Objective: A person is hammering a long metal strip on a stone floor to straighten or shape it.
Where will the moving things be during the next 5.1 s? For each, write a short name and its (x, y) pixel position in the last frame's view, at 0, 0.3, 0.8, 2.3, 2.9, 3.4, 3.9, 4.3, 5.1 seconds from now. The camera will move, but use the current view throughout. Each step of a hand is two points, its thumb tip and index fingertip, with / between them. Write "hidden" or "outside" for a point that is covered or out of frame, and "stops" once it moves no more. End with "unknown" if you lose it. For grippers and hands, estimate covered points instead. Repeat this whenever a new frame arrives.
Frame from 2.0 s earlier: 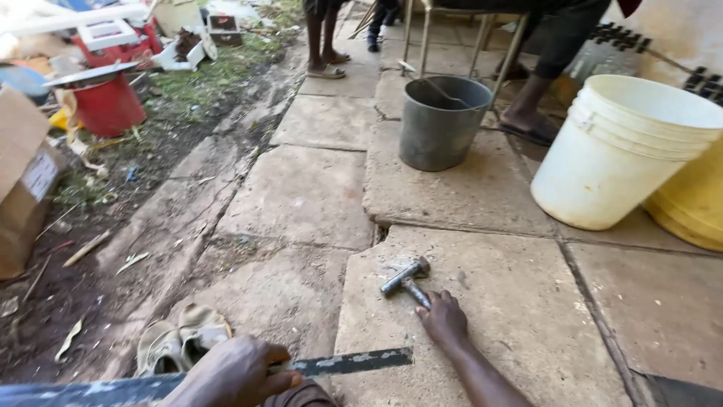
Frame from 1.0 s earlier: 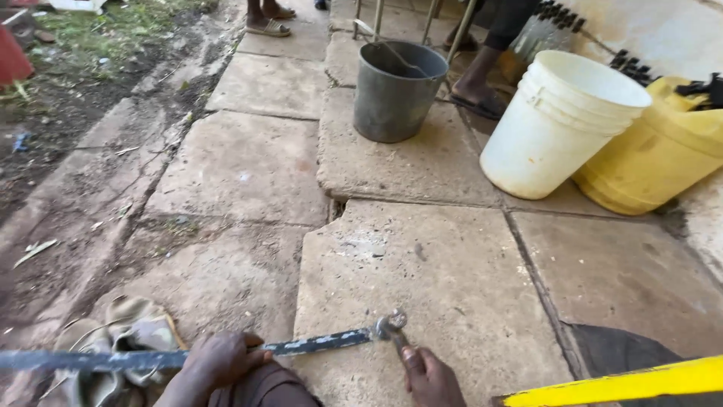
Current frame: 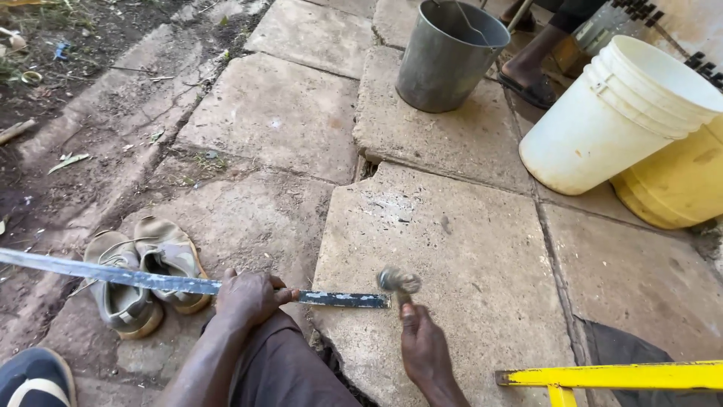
long dark metal strip with chipped paint: (181, 284) (178, 281) (182, 280) (187, 284) (190, 282) (190, 282) (211, 289) (242, 291) (243, 291)
metal hammer: (408, 317) (416, 316) (412, 321) (376, 313) (416, 328) (442, 327) (436, 341) (416, 352) (383, 328)
left hand: (300, 292)/(283, 296) (304, 298)/(283, 299) (301, 297)/(283, 297) (308, 299)/(290, 296) (309, 294)/(294, 294) (310, 295)/(293, 293) (293, 290)/(296, 290) (322, 290)/(322, 283) (328, 300)/(294, 275)
right hand: (410, 312)/(401, 320) (414, 304)/(401, 325) (411, 307)/(396, 328) (375, 305)/(370, 321) (416, 314)/(404, 337) (442, 300)/(424, 323) (433, 320)/(422, 345) (410, 352)/(406, 346) (381, 307)/(373, 340)

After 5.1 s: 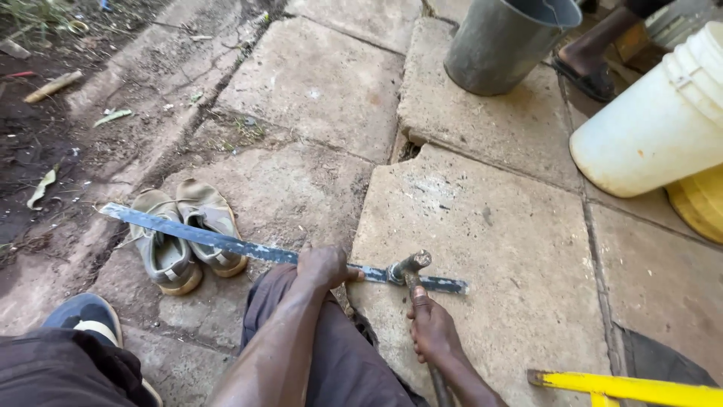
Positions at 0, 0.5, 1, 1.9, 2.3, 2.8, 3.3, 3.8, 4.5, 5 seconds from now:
long dark metal strip with chipped paint: (282, 257) (281, 254) (290, 255) (297, 256) (298, 258) (300, 256) (294, 258) (291, 258) (284, 258) (270, 255)
metal hammer: (420, 308) (427, 289) (424, 304) (422, 293) (419, 298) (415, 310) (433, 300) (443, 310) (466, 302) (479, 315)
left hand: (363, 274)/(331, 247) (362, 274)/(330, 244) (347, 263)/(326, 267) (352, 268)/(336, 266) (353, 269)/(338, 265) (354, 267)/(339, 266) (351, 268)/(332, 261) (351, 267)/(333, 264) (349, 270)/(331, 267) (346, 270)/(329, 270)
right hand: (422, 288)/(409, 318) (420, 276)/(410, 307) (424, 291)/(408, 332) (429, 290)/(416, 320) (424, 296)/(408, 320) (419, 312)/(409, 333) (436, 293)/(423, 328) (440, 305)/(431, 326) (461, 290)/(446, 308) (463, 302)/(450, 332)

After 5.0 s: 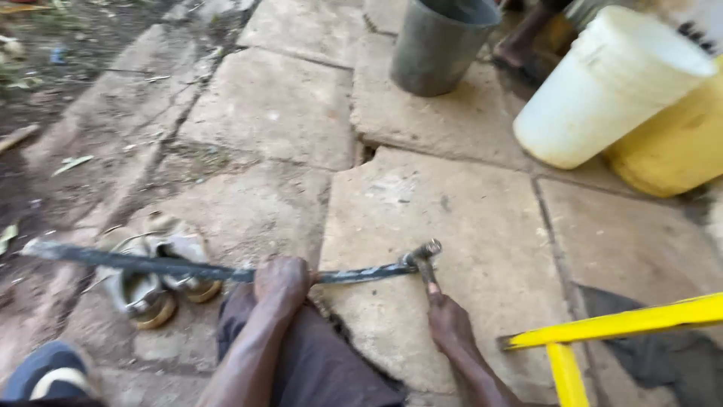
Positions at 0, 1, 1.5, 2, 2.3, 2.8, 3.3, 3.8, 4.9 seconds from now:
long dark metal strip with chipped paint: (239, 275) (267, 339) (206, 276) (258, 272) (255, 298) (331, 289) (340, 294) (336, 334) (370, 363)
metal hammer: (434, 294) (478, 290) stops
thin hacksaw blade: hidden outside (610, 286) (514, 303) (467, 311) (388, 261) (383, 265) stops
left hand: (318, 276)/(302, 279) (327, 279)/(311, 276) (322, 278)/(303, 264) (323, 279)/(310, 272) (312, 270)/(304, 258) (310, 303)/(312, 315) (330, 324)/(317, 315) (323, 299)/(323, 301) (365, 360)/(386, 327)
right hand: (435, 287)/(429, 319) (148, 321)/(155, 296) outside outside/(607, 392) (474, 331)/(468, 315) (394, 271)/(389, 260) (384, 277)/(382, 265) (385, 283)/(382, 272) (391, 278)/(387, 265)

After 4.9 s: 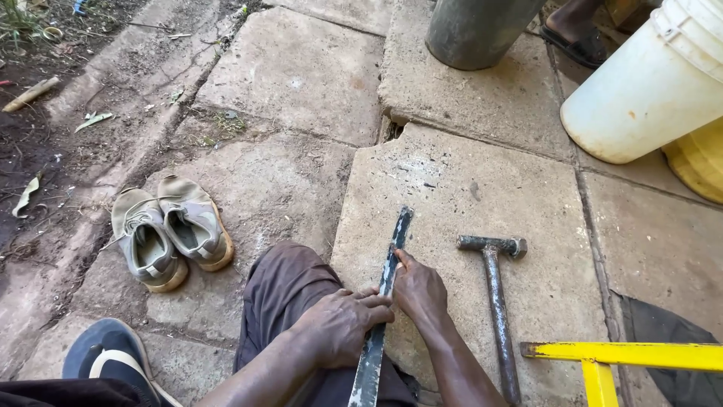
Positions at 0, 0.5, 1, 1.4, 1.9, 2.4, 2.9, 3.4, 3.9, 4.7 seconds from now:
long dark metal strip with chipped paint: (371, 356) (370, 350) (370, 342) (369, 341) (347, 337) (338, 331) (286, 334) (295, 331) stops
thin hacksaw blade: (399, 256) (404, 234) (405, 249) (405, 248) (405, 241) (394, 242) (361, 275) (365, 272) (373, 246) (374, 253)
left hand: (365, 352)/(392, 320) (386, 342)/(387, 313) (393, 336)/(388, 310) (390, 343)/(389, 310) (358, 291)/(372, 277) (351, 281)/(345, 281) (339, 278)/(341, 267) stops
right hand: (403, 267)/(400, 251) (413, 251)/(407, 235) (416, 269)/(407, 254) (410, 257)/(412, 238) (408, 252)/(408, 238) (400, 260)/(393, 237) (373, 291)/(362, 277) (372, 289)/(362, 278) (384, 266)/(376, 257) (383, 267)/(376, 264)

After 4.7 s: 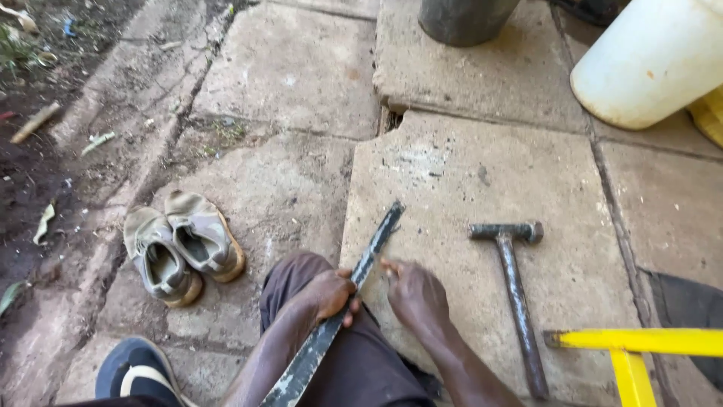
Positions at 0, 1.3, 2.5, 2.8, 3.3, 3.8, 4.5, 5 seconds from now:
thin hacksaw blade: (382, 262) hidden hidden hidden (471, 250) (465, 255) (466, 259) (462, 267)
right hand: (395, 273)/(389, 271) (413, 232)/(403, 232) (403, 245)/(391, 238) (414, 228)/(403, 212) (408, 214)/(402, 212) (403, 220)/(400, 218) (401, 221)/(394, 222) (388, 238)/(384, 236)

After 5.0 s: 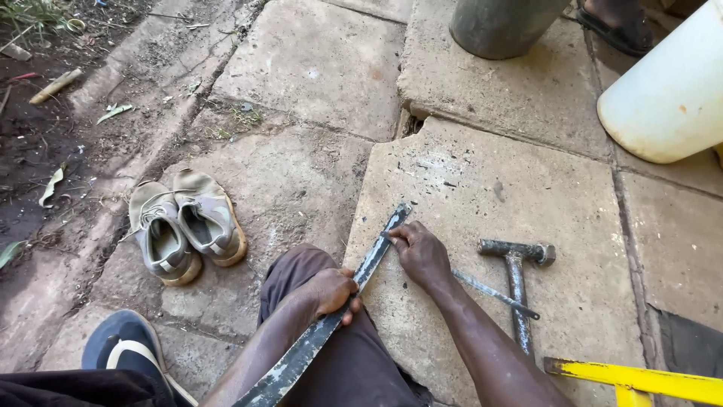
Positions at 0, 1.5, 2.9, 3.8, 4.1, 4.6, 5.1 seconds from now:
thin hacksaw blade: (469, 280) (462, 325) (472, 350) (459, 293) (460, 300) (480, 290) (485, 292)
right hand: (396, 242)/(392, 239) (382, 268)/(379, 262) (380, 269)/(376, 263) (399, 238)/(395, 234) (396, 248)/(392, 245) (412, 241)/(408, 236) (417, 242)/(414, 238)

